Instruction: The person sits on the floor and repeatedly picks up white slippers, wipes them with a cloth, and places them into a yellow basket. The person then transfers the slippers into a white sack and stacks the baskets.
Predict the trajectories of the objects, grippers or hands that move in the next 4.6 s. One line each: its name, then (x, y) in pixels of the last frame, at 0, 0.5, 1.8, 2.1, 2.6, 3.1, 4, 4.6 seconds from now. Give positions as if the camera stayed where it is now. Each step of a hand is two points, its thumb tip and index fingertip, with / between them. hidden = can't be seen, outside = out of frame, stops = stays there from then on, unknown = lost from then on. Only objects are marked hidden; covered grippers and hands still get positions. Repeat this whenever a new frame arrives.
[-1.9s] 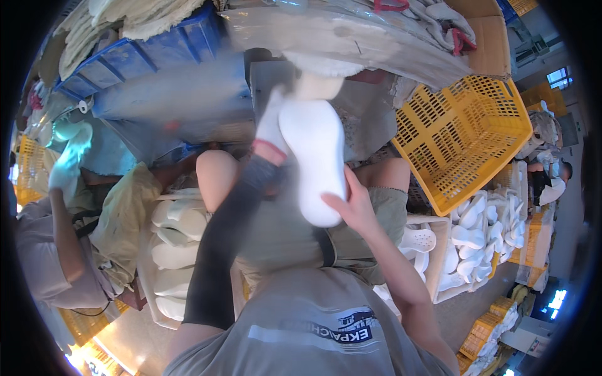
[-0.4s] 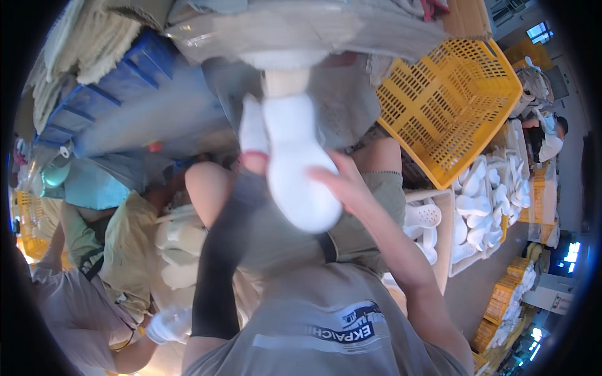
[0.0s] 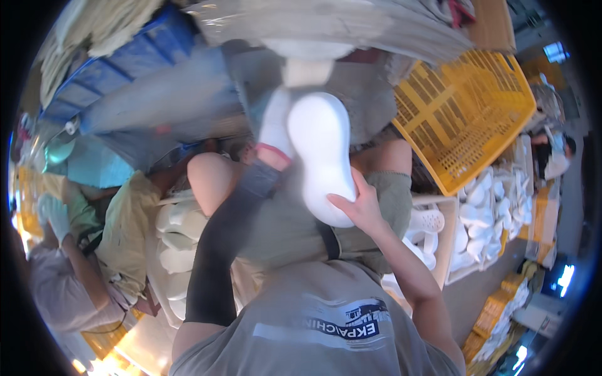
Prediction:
white slipper sole: (323, 160) (493, 251) (426, 230) (463, 280) hidden hidden hidden hidden
cloth-lined basket partly filled with soles: (425, 243) (425, 243) (425, 243) (425, 243) (420, 253) (417, 267) (417, 283) (417, 283)
left hand: (288, 95)/(308, 91) (318, 109)/(336, 124) (310, 131)/(310, 149) (316, 134)/(314, 151) (335, 143)/(335, 157) (252, 160)/(285, 167) (264, 156)/(291, 161) (312, 144)/(327, 144)
right hand: (325, 187)/(333, 162) (454, 267)/(468, 269) (441, 251)/(447, 250) (444, 290)/(443, 289) (394, 196)/(395, 195) (404, 237)/(406, 238) (380, 196)/(375, 193) (323, 217)/(327, 213)

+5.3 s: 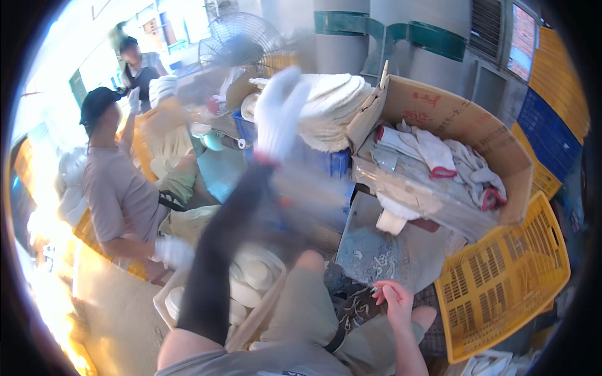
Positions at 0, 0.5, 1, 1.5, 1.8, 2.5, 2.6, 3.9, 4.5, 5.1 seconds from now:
round cloth buffing disc: (329, 86) (332, 88) (321, 12) hidden outside hidden hidden hidden hidden hidden
round cloth buffing disc: (329, 93) (333, 98) (296, 23) (571, 228) (500, 357) (500, 373) (500, 371) hidden hidden hidden
left hand: (303, 90)/(297, 76) (328, 109)/(330, 102) (295, 33)/(298, 33) (576, 240)/(568, 244) (505, 359)/(502, 353) (510, 373)/(508, 371) (510, 371)/(509, 367) outside outside unknown
right hand: (384, 289)/(377, 285) (435, 273)/(422, 284) (531, 236)/(520, 248) (562, 283)/(556, 279) outside outside outside unknown

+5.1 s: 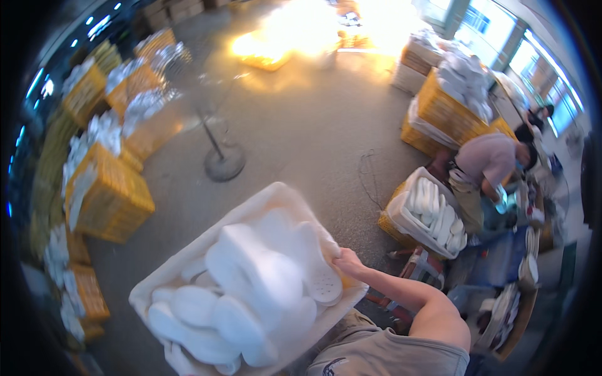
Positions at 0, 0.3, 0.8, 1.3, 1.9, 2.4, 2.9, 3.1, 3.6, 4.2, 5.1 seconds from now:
cloth-lined basket partly filled with soles: (319, 302) (319, 302) (319, 302) (319, 302) (284, 286) (257, 272) (268, 264) (268, 264) (268, 264) hidden hidden
cloth-lined basket full of white soles: (249, 287) (284, 238) (293, 240) (284, 247) (272, 259) (259, 257) (260, 272) stops
cloth-lined basket of soles with exposed yellow rim: outside outside outside outside outside outside outside outside (231, 361) (232, 295) (232, 295)
left hand: (171, 341)/(174, 336) (209, 210)/(214, 207) (247, 181)/(251, 178) (219, 191)/(223, 189) (205, 211)/(206, 206) (192, 193)/(194, 193) (222, 365)/(226, 361) (240, 375)/(240, 369) (211, 323)/(213, 319) outside (188, 342)/(189, 339)
right hand: (336, 261)/(334, 256) (375, 281)/(374, 279) (341, 318)/(345, 317) (332, 320)/(341, 317) (305, 331)/(316, 329) (300, 311)/(305, 310) outside outside (210, 366)/(212, 369) outside outside

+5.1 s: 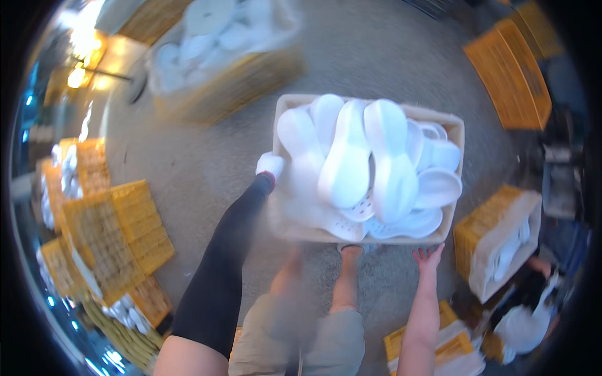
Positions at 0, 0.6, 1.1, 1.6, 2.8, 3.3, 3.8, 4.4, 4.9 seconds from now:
cloth-lined basket full of white soles: (136, 17) (136, 17) outside hidden outside outside outside hidden hidden
cloth-lined basket of soles with exposed yellow rim: (226, 52) (226, 52) (221, 14) outside outside outside outside hidden hidden
cloth-lined basket heaped with white soles: (367, 169) (219, 136) (249, 55) outside outside outside outside hidden hidden
left hand: (280, 158)/(280, 159) (207, 216)/(210, 216) (201, 190)/(208, 193) (199, 103)/(201, 113) (136, 12)/(135, 14) (126, 13)/(126, 14) outside/(121, 4) outside (90, 28)/(92, 28)
right hand: (439, 241)/(432, 245) (359, 148)/(369, 146) (357, 102)/(361, 97) (322, 3)/(322, 2) outside outside outside (112, 13)/(113, 14) (104, 27)/(105, 25)

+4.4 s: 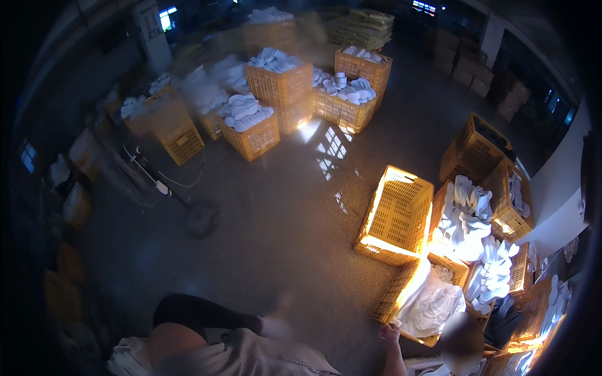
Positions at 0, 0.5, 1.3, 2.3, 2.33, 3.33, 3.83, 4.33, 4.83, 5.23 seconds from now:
left hand: (285, 343)/(286, 342) (285, 241)/(287, 244) (336, 111)/(336, 113) (375, 73)/(373, 76) (376, 72)/(374, 75) (379, 75)/(377, 75) (393, 81)/(392, 83) (392, 72)/(393, 76) (393, 74)/(393, 77) (390, 77)/(390, 81)
right hand: (382, 327)/(381, 328) (371, 288)/(369, 293) (382, 179)/(382, 183) (425, 105)/(425, 107) (425, 103)/(425, 104) (384, 66)/(380, 64) (384, 67)/(382, 66) (381, 63)/(377, 64) (362, 63)/(358, 64) (361, 67)/(358, 68)

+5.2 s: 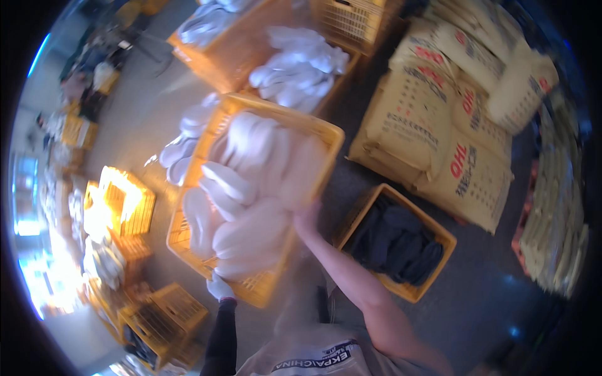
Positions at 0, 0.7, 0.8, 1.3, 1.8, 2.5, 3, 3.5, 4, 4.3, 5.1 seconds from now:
yellow crate of pinkish soles: (254, 196) (179, 131) (175, 130) (176, 126) (158, 117) (131, 98) (108, 99) (95, 102) (89, 100) (87, 97) (97, 65)
yellow crate heaped with white soles: (188, 141) (188, 141) (188, 141) (188, 141) (132, 86) (109, 85) (92, 91) (85, 94) (85, 83) (87, 80) (99, 49)
left hand: (212, 270)/(214, 267) (144, 203)/(149, 208) (143, 214)/(145, 222) (161, 233)/(172, 228) (147, 226)/(159, 224) (127, 176)/(138, 174) (99, 151)/(108, 152) (85, 143)/(91, 144) (77, 137)/(82, 137) (76, 124)/(80, 124) (88, 82)/(91, 82)
right hand: (296, 203)/(311, 193) (204, 145)/(217, 137) (218, 140)/(227, 139) (224, 98)/(229, 85) (215, 94)/(213, 90) (179, 62)/(176, 60) (147, 63)/(146, 62) (125, 78)/(125, 77) (106, 95)/(106, 94) (101, 102)/(101, 100) (102, 80)/(102, 79)

